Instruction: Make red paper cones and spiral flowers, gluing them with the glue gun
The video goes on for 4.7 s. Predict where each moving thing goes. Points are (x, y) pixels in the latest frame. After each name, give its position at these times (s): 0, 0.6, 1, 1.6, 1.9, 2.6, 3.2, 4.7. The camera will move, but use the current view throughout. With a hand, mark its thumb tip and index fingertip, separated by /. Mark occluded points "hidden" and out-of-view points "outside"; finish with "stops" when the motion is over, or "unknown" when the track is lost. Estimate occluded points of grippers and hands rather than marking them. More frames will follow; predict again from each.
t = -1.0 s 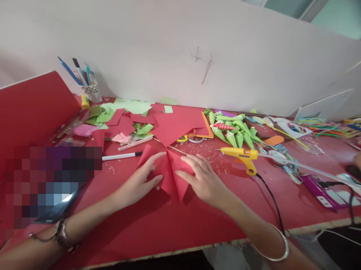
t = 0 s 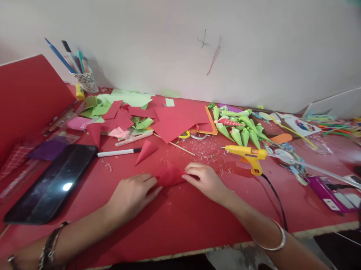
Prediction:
red paper square for folding: (170, 176) (168, 176) (169, 176) (169, 175) (170, 175) (171, 174) (171, 176) (178, 174)
red paper cone: (146, 151) (146, 151) (146, 151) (149, 147) stops
left hand: (159, 186)/(152, 192) (156, 181)/(148, 189) (155, 179)/(148, 187) (156, 187)/(160, 168) (151, 189)/(168, 173) (146, 192)/(168, 169) (147, 192)/(168, 169) (170, 189)/(179, 167)
right hand: (182, 176)/(186, 181) (182, 172)/(189, 180) (183, 172)/(189, 181) (183, 171)/(188, 179) (183, 171)/(187, 178) (160, 213)/(151, 194) (186, 200)/(180, 185) (187, 174)/(181, 160)

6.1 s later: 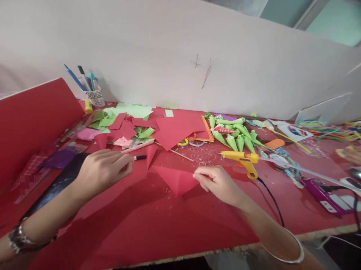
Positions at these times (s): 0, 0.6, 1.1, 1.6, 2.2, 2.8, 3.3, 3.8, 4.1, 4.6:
red paper square for folding: (178, 180) (173, 187) (172, 188) (171, 185) (169, 189) (172, 169) (167, 179) (174, 184) (170, 183) (168, 186)
left hand: (130, 160)/(129, 167) (169, 185)/(161, 195) (155, 185)/(145, 200) (162, 180)/(159, 186) (150, 175)/(148, 184) (154, 176)/(163, 158) (164, 180)/(171, 167) (167, 174)/(170, 178) (164, 167)/(161, 181) (163, 166)/(155, 182)
right hand: (194, 175)/(204, 188) (181, 181)/(182, 188) (200, 175)/(201, 183) (178, 181)/(179, 186) (179, 182)/(182, 190) (185, 168)/(185, 173) (172, 201)/(171, 167) (185, 166)/(184, 181) (185, 168)/(180, 157) (185, 179)/(177, 166)

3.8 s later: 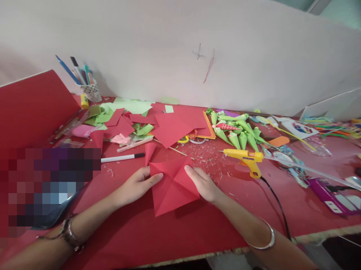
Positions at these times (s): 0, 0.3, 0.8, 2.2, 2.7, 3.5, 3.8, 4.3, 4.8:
red paper square for folding: (173, 184) (169, 184) (166, 187) (171, 178) (172, 167) (172, 173) (173, 176) (174, 175) (169, 177)
left hand: (165, 174)/(168, 179) (162, 167)/(159, 181) (161, 166)/(153, 183) (170, 178)/(171, 179) (168, 174)/(162, 173) (171, 183)/(176, 176) (173, 186)/(178, 178) (168, 180)/(171, 190) (172, 188)/(171, 195)
right hand: (185, 166)/(184, 181) (185, 168)/(179, 156) (185, 179)/(176, 166) (178, 183)/(185, 186) (177, 176)/(176, 176) (173, 184)/(171, 183) (174, 184)/(168, 180) (177, 183)/(174, 178) (177, 181)/(176, 179)

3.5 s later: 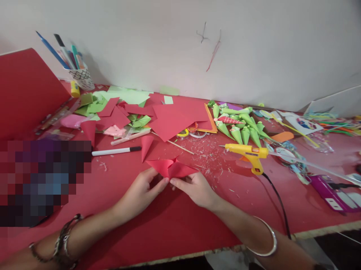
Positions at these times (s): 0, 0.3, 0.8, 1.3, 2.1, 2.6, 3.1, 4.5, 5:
red paper square for folding: (170, 169) (171, 172) (172, 171) (166, 173) (163, 178) (164, 174) (160, 186) (161, 190) (161, 191)
left hand: (168, 179)/(174, 172) (171, 183)/(176, 174) (165, 176)/(168, 187) (169, 185)/(168, 192) (175, 190)/(163, 201) (171, 180)/(164, 201) (172, 183)/(165, 206) (168, 186)/(155, 201) (165, 182)/(157, 200)
right hand: (170, 181)/(168, 179) (172, 180)/(165, 176) (175, 180)/(172, 174) (175, 177)/(174, 176) (172, 182)/(174, 180) (171, 181)/(175, 190) (170, 189)/(182, 205) (170, 189)/(179, 198) (170, 189)/(172, 196)

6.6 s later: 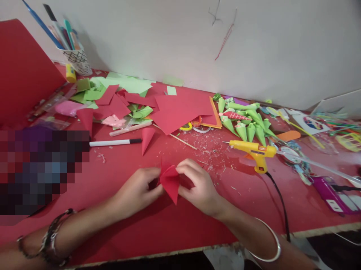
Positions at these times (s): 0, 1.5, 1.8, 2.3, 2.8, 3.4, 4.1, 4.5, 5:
red paper square for folding: (170, 181) (175, 176) (171, 171) (168, 174) (166, 172) (163, 187) (166, 191) (164, 182) (164, 175)
left hand: (166, 183)/(168, 189) (169, 179)/(163, 191) (168, 175)/(171, 176) (172, 178)/(171, 190) (172, 179)/(171, 193) (171, 178)/(167, 206) unknown
right hand: (174, 183)/(171, 178) (165, 191)/(176, 202) (170, 182)/(170, 188) (172, 179)/(174, 176) (171, 182)/(176, 196) (172, 179)/(182, 195) (174, 182)/(173, 183) (175, 181)/(175, 178) (176, 178)/(175, 184)

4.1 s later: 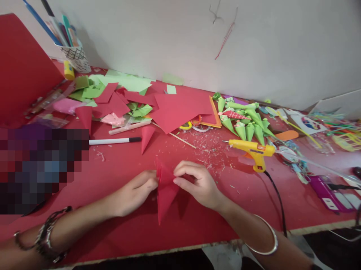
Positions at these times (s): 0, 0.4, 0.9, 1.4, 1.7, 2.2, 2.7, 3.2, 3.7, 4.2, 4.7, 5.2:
red paper square for folding: (165, 189) (163, 180) (164, 173) (164, 176) (163, 173) (171, 163) (180, 179) (181, 181) (176, 175) (167, 187) (164, 189) (174, 183)
right hand: (173, 180)/(173, 182) (175, 179)/(175, 177) (176, 176)/(174, 183) (174, 176)/(177, 179) (173, 177)/(174, 173) (173, 177)/(174, 180) (173, 181)/(169, 182) (171, 184)/(168, 186) (172, 183)/(166, 190) (164, 201)/(174, 209) (166, 201)/(176, 208) (176, 171)/(182, 179)

